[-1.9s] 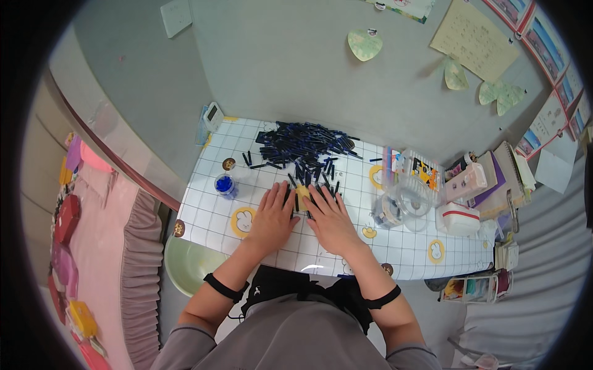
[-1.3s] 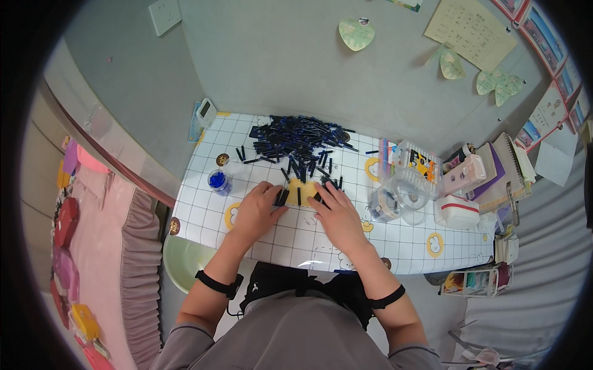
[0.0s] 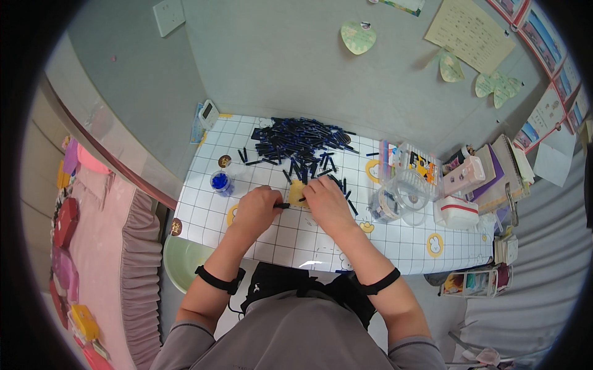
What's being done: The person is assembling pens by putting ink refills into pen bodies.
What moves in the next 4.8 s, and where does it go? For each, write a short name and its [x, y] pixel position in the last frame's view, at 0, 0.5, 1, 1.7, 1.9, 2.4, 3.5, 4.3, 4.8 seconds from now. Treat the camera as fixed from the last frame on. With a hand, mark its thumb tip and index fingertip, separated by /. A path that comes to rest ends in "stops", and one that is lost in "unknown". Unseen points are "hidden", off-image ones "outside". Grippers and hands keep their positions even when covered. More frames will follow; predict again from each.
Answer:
bunch of dark blue ink cartridges: [282, 205] [305, 209] [305, 205] [306, 207] [309, 207] [285, 202] [325, 220] [324, 228] [364, 220]
left hand: [279, 208]/[278, 203] [297, 210]/[295, 207] [304, 204]/[302, 199] [302, 206]/[297, 201] [306, 210]/[301, 204] [287, 206]/[282, 200] [323, 224]/[324, 215] [323, 231]/[324, 223] [359, 225]/[368, 209]
right hand: [310, 200]/[305, 194] [312, 211]/[313, 204] [310, 201]/[312, 196] [303, 218]/[314, 213] [311, 217]/[317, 211] [316, 212]/[318, 207] [328, 225]/[332, 215] [329, 232]/[333, 224] [363, 225]/[368, 214]

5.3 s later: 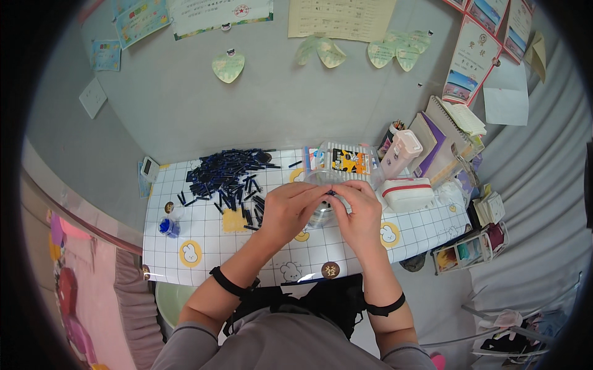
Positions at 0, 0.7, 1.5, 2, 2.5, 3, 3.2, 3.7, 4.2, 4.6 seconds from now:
bunch of dark blue ink cartridges: hidden hidden hidden hidden [241, 236] [244, 230] [245, 228] [245, 231] [249, 233] [255, 232]
left hand: [321, 197]/[326, 185] [257, 184]/[263, 175] [237, 234]/[246, 218] [238, 233]/[245, 223] [237, 236]/[238, 232] [239, 230]/[236, 227] [247, 232]/[241, 228] [245, 237]/[239, 229] [247, 237]/[244, 232] [255, 236]/[252, 233]
right hand: [331, 196]/[333, 186] [293, 212]/[296, 197] [269, 232]/[264, 210] [262, 242]/[261, 236] [264, 234]/[264, 228] [249, 235]/[249, 226] [258, 224]/[251, 215] [261, 216]/[258, 214] [274, 229]/[270, 226] [276, 230]/[274, 226]

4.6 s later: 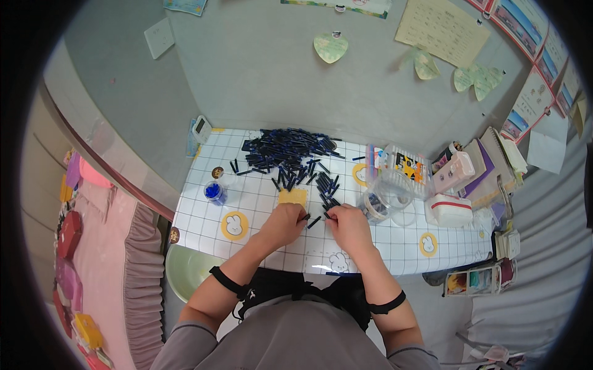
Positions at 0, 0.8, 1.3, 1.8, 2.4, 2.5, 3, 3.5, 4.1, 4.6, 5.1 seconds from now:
bunch of dark blue ink cartridges: [306, 216] [285, 209] [304, 216] [313, 229] [313, 232] [314, 232] [316, 233] [316, 233] [383, 216] [398, 197] hidden
left hand: [304, 220]/[302, 217] [287, 212]/[286, 204] [298, 220]/[295, 212] [309, 232]/[310, 223] [310, 233]/[312, 225] [311, 234]/[312, 226] [313, 236]/[314, 228] [313, 236]/[314, 227] [374, 215]/[380, 207] [390, 196]/[397, 184] [366, 185]/[372, 174]
right hand: [328, 218]/[328, 214] [302, 215]/[307, 217] [307, 222]/[311, 218] [315, 233]/[320, 224] [313, 237]/[316, 228] [312, 237]/[316, 228] [313, 237]/[318, 221] [314, 237]/[319, 222] [378, 218]/[386, 210] [399, 201]/[403, 191] [392, 198]/[398, 185]

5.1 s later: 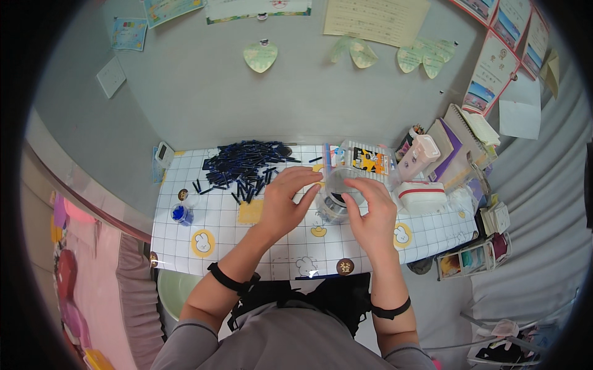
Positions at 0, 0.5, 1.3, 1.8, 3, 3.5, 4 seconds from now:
bunch of dark blue ink cartridges: hidden [295, 213] [274, 231] [280, 229] [265, 211] [246, 218] [268, 224]
left hand: [317, 186]/[320, 174] [274, 213]/[277, 201] [260, 234]/[262, 228] [260, 228]/[260, 223] [256, 214]/[252, 209] [250, 218]/[247, 212] [264, 228]/[264, 222]
right hand: [345, 195]/[349, 181] [300, 222]/[301, 206] [281, 232]/[278, 226] [288, 229]/[285, 224] [273, 213]/[275, 209] [266, 210]/[266, 206] [272, 230]/[274, 221]

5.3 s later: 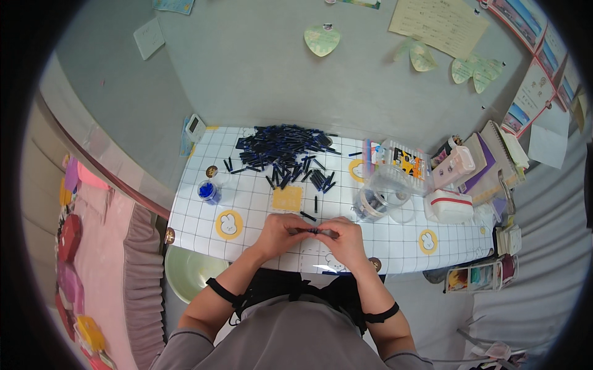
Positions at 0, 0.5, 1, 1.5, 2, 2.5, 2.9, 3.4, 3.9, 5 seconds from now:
bunch of dark blue ink cartridges: [314, 230] [369, 214] [392, 189] hidden hidden hidden hidden hidden hidden hidden
bunch of dark blue ink cartridges: hidden hidden hidden hidden [311, 212] [307, 218] [303, 218] [295, 211] [288, 203] [290, 206]
left hand: [309, 234]/[312, 226] [364, 217]/[371, 206] [385, 190]/[389, 179] [376, 186]/[382, 174] [297, 206]/[300, 195] [297, 222]/[299, 217] [296, 222]/[295, 216] [297, 215]/[298, 206] [286, 205]/[288, 200] [289, 207]/[292, 202]
right hand: [316, 234]/[319, 227] [373, 218]/[376, 209] [395, 195]/[402, 184] [392, 196]/[400, 183] [323, 216]/[324, 202] [321, 212]/[317, 208] [311, 220]/[306, 210] [300, 217]/[299, 210] [306, 200]/[313, 178] [311, 204]/[311, 201]

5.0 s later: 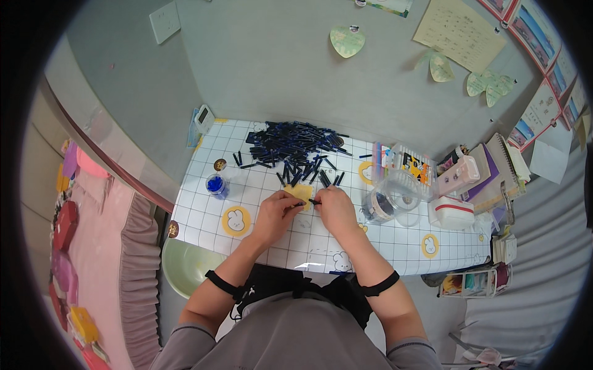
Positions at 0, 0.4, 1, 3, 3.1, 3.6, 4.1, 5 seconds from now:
bunch of dark blue ink cartridges: [299, 204] [296, 209] [311, 214] [315, 227] [320, 227] [403, 197] [403, 193] hidden
left hand: [298, 206]/[300, 200] [298, 210]/[298, 203] [307, 219]/[306, 210] [312, 231]/[314, 223] [317, 230]/[319, 221] [396, 199]/[402, 188] [396, 196]/[400, 185] [296, 171]/[295, 152]
right hand: [318, 203]/[319, 200] [311, 206]/[313, 200] [313, 218]/[316, 211] [316, 231]/[318, 223] [321, 231]/[322, 223] [402, 202]/[406, 194] [403, 199]/[407, 188] [319, 192]/[331, 170]

